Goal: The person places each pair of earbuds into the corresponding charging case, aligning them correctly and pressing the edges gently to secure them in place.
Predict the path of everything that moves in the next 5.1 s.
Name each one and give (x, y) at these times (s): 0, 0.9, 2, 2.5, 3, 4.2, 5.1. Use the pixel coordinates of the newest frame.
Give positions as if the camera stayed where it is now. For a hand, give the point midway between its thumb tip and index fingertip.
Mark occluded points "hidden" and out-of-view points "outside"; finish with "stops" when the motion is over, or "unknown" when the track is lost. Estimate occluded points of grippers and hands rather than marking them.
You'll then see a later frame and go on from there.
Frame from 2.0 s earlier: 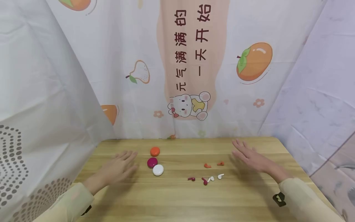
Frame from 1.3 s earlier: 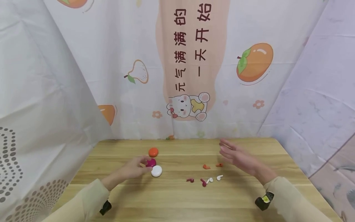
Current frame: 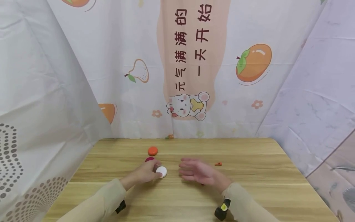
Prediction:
white round charging case: (161, 171) (172, 168) (184, 169) (187, 167) (189, 160) stops
left hand: (160, 172) (171, 170) (183, 168) (186, 163) (183, 165) (184, 163) (186, 164)
right hand: (182, 163) (175, 169) (185, 172) (186, 173) (188, 167) (185, 165) (189, 166)

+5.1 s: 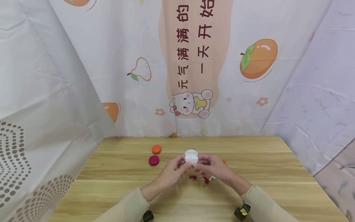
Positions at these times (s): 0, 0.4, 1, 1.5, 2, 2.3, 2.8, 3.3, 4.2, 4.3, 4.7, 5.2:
white earbud: (223, 175) (223, 175) (223, 175) (223, 175) (223, 175) (223, 175) (221, 176) (221, 176) (219, 173) (219, 173) (215, 173) (212, 168)
left hand: (190, 163) (191, 161) (194, 160) (197, 162) (193, 164) stops
right hand: (192, 165) (194, 162) (197, 161) (200, 164) (215, 171) (218, 176) (219, 177) (219, 178) (216, 177) (215, 178) (212, 173) (208, 169)

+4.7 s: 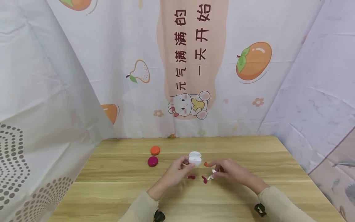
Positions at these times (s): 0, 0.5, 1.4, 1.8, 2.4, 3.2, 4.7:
white earbud: (214, 171) (210, 166) (208, 156) (209, 157) (207, 157) (203, 158) (200, 157)
right hand: (210, 173) (206, 169) (206, 158) (207, 160) (205, 160) (203, 161) (201, 158)

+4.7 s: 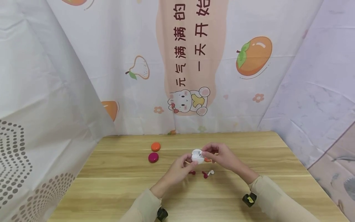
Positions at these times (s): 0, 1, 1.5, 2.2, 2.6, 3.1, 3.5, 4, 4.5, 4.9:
right hand: (201, 155) (202, 156) (204, 159) (209, 171) (211, 177) (212, 176) stops

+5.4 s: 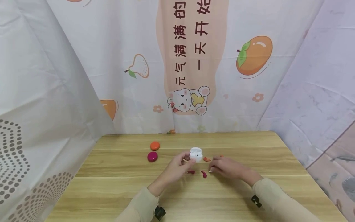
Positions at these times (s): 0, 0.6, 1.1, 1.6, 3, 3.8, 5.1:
white earbud: (211, 171) (212, 172) (210, 167) (210, 168) (217, 180) (206, 163) (199, 153)
right hand: (210, 171) (210, 172) (207, 171) (208, 171) (216, 185) (204, 167) (198, 156)

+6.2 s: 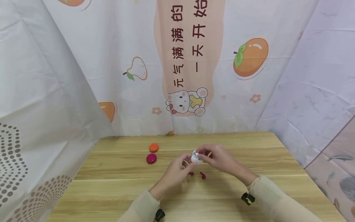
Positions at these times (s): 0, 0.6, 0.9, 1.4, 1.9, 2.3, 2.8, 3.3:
right hand: (195, 157) (195, 157) (196, 157) (196, 155) (201, 148) (200, 154) (200, 154) (203, 153)

